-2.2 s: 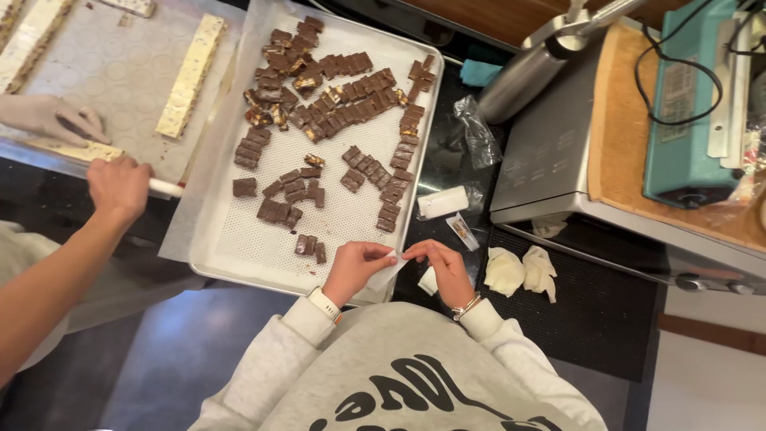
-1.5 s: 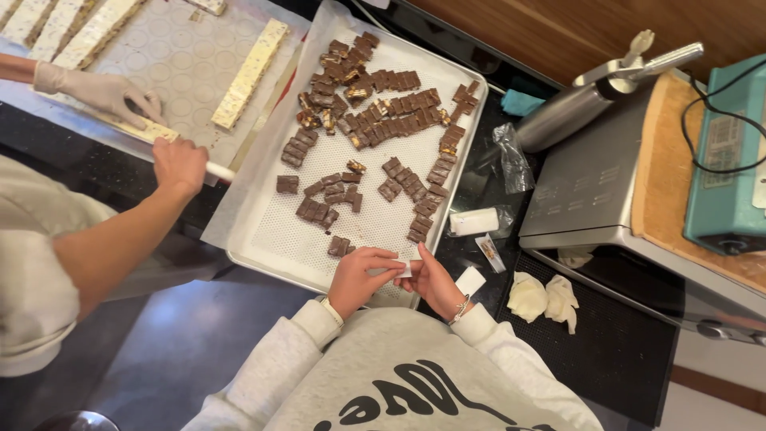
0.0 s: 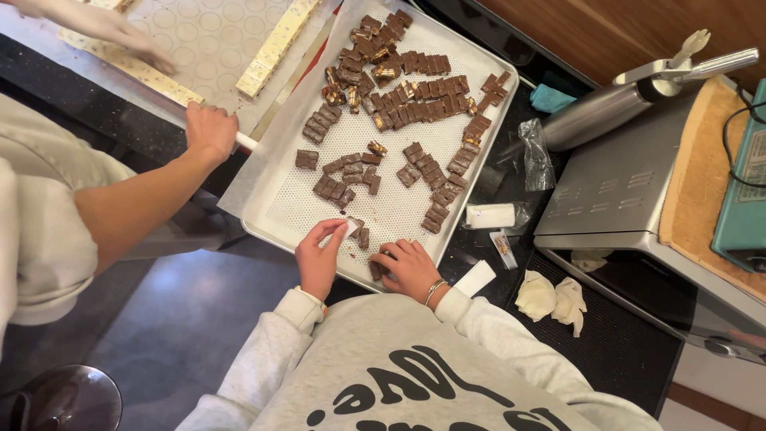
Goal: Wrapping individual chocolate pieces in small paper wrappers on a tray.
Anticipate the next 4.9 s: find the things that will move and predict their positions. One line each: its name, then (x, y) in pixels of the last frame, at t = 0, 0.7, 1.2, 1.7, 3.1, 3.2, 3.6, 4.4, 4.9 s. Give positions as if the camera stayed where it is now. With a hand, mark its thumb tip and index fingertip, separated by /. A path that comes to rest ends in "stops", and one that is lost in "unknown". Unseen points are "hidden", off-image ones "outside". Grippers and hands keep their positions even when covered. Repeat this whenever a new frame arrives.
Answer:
small translucent white wrapper: (345, 229) (352, 228) (354, 227) (356, 227) (356, 225) (356, 225) stops
nutty chocolate piece: hidden (405, 254) (406, 241) (409, 237) hidden hidden hidden hidden (417, 239)
nutty chocolate piece: hidden (397, 258) (400, 238) (405, 231) (401, 240) (399, 240) (401, 241) stops
left hand: (345, 226)/(345, 221) (351, 226)/(351, 221) (354, 224)/(353, 219) (357, 224)/(356, 219) (357, 222)/(357, 218) (357, 222)/(357, 217) (360, 223)/(359, 218) stops
right hand: (384, 276)/(373, 259) (407, 270)/(401, 248) (402, 256)/(406, 236) (408, 248)/(406, 238) (407, 247)/(407, 236) (406, 247)/(407, 237) (406, 245)/(403, 237) (409, 239)/(403, 228) (412, 246)/(411, 228)

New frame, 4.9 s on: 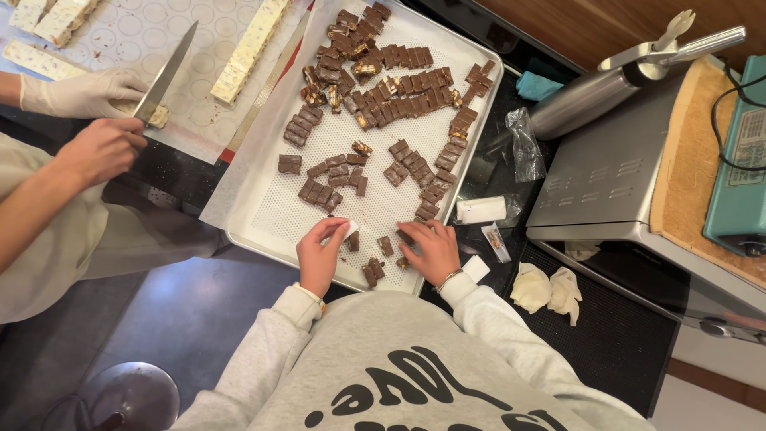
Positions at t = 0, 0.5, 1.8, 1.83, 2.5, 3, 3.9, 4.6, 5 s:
small translucent white wrapper: (347, 229) (351, 230) (373, 238) (374, 238) (385, 243) (386, 269) (400, 241) (385, 229) (382, 231)
nutty chocolate piece: (406, 237) (408, 237) (398, 235) (397, 236) (396, 244) (394, 261) (409, 241) (397, 234) (393, 235)
left hand: (349, 226)/(348, 221) (353, 227)/(352, 222) (374, 231)/(378, 231) (374, 232)/(378, 231) (383, 234)/(388, 227) (401, 247)/(409, 247) (398, 244)/(404, 229) (392, 224)/(387, 221) (385, 220)/(382, 223)
right hand: (401, 245)/(398, 227) (407, 248)/(414, 237) (409, 235)/(406, 232) (407, 235)/(404, 233) (403, 239)/(402, 230) (403, 244)/(405, 250) (419, 235)/(418, 240) (415, 242)/(407, 238) (408, 243)/(407, 237)

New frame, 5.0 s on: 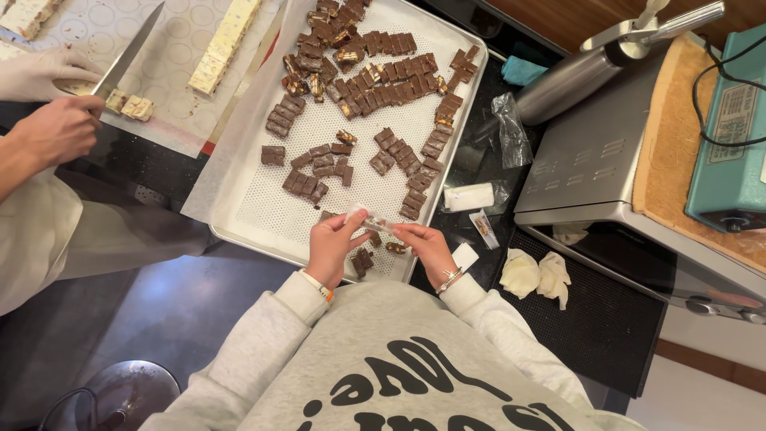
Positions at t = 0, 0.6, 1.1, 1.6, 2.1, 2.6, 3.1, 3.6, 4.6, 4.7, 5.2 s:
small translucent white wrapper: (366, 220) (363, 217) (361, 219) (363, 217) (361, 215) (363, 209) (380, 235) (378, 243) (376, 251) stops
nutty chocolate piece: (377, 224) (379, 225) (377, 225) (382, 223) (378, 224) (383, 222) (401, 230) (398, 226) (386, 240) (384, 242) (382, 246)
left hand: (368, 208)/(366, 212) (374, 212)/(369, 222) (370, 210)/(365, 217) (373, 214)/(368, 211) (373, 210)/(365, 214) (377, 211)/(373, 217) (379, 222)/(385, 215) (387, 232)/(390, 221) (389, 233)/(398, 235) (389, 236)/(401, 238) (389, 234)/(408, 237)

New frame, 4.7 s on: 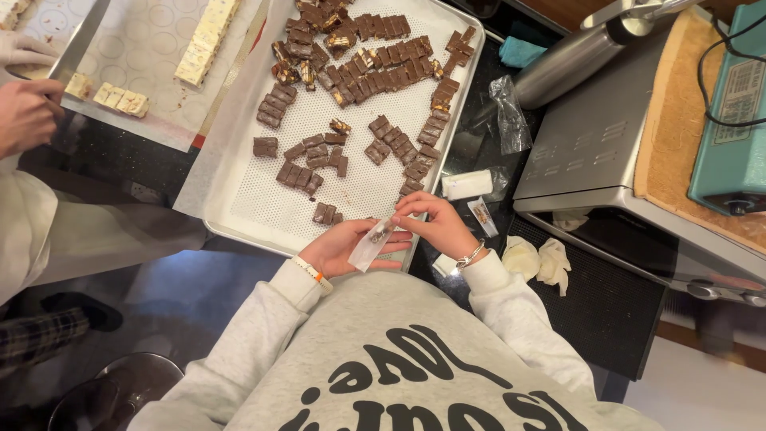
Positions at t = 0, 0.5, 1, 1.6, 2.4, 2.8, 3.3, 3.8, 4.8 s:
small translucent white wrapper: (372, 244) (371, 246) (370, 247) (374, 248) (375, 210) (374, 208) (370, 202) (366, 206) (358, 207)
nutty chocolate piece: (381, 233) (378, 238) (374, 244) (373, 250) (374, 208) (373, 207) (375, 203) (373, 208) (372, 213)
left hand: (385, 228)/(397, 230) (385, 226)/(404, 228) (387, 230)/(405, 233) (393, 236)/(409, 243) (364, 204)/(366, 202) (359, 200)/(363, 198) (367, 201)/(367, 200) (366, 194)/(368, 195) (367, 195)/(360, 207)
right hand: (395, 221)/(392, 218) (392, 223)/(387, 220) (387, 230)/(384, 232) (384, 243)/(383, 243) (396, 203)/(393, 213) (406, 209)/(391, 205) (406, 209)/(392, 206) (404, 210)/(390, 210) (400, 212)/(386, 212)

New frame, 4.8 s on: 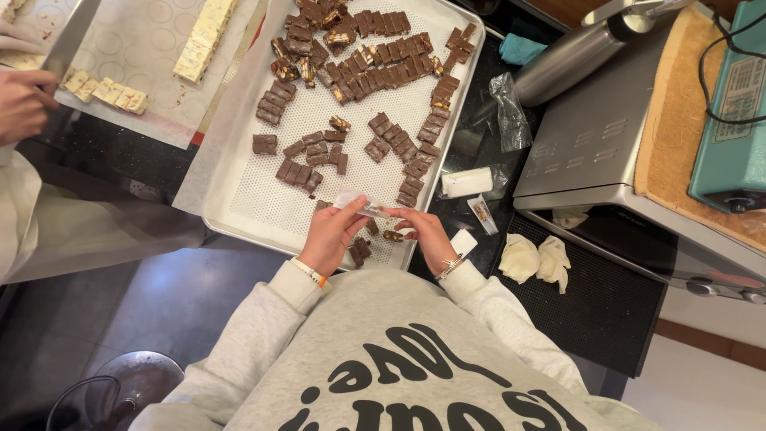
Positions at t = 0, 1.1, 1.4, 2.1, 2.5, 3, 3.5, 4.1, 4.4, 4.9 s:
small translucent white wrapper: (358, 205) (353, 208) (351, 207) (332, 193) (312, 197) (320, 193) (352, 221) (342, 215) stops
left hand: (367, 192)/(360, 205) (367, 197)/(366, 198) (367, 198)/(363, 192) (345, 186)/(328, 174) (315, 184)/(311, 183) (333, 186)/(328, 191) (367, 220)/(369, 213) (366, 209)/(356, 205) (359, 209)/(343, 221) (365, 213)/(349, 220)
right hand: (401, 210)/(387, 209) (386, 223)/(384, 219) (384, 220)/(379, 220) (386, 220)/(383, 219) (387, 215)/(390, 217) (404, 220)/(406, 218) (398, 208)/(384, 206) (402, 209)/(378, 213) stops

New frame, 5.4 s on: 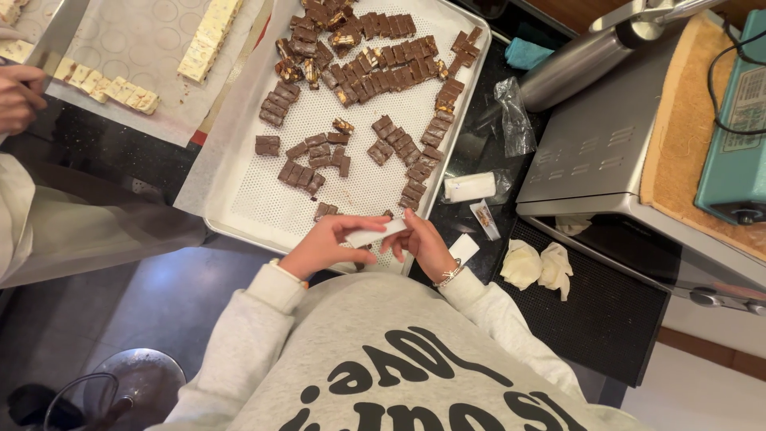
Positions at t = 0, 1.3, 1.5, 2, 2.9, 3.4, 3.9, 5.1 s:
small translucent white wrapper: (375, 232) (342, 206) (349, 209) (365, 220) (375, 221) (369, 239) (367, 243) (375, 250)
nutty chocolate piece: hidden (370, 222) (388, 213) (390, 221) (393, 221) (384, 222) (378, 232) (382, 245)
left hand: (379, 263)/(387, 229) (339, 204)/(341, 199) (346, 206)/(348, 200) (361, 214)/(364, 211) (373, 215)/(376, 209) (377, 220)/(385, 221) (379, 223)/(388, 224) (387, 229)/(395, 242)
right hand: (407, 207)/(381, 235) (370, 234)/(382, 227) (399, 217)/(386, 221) (398, 227)/(391, 228) (394, 229)/(396, 218) (392, 216)/(392, 206) (385, 224)/(385, 217) (387, 227)/(394, 231)

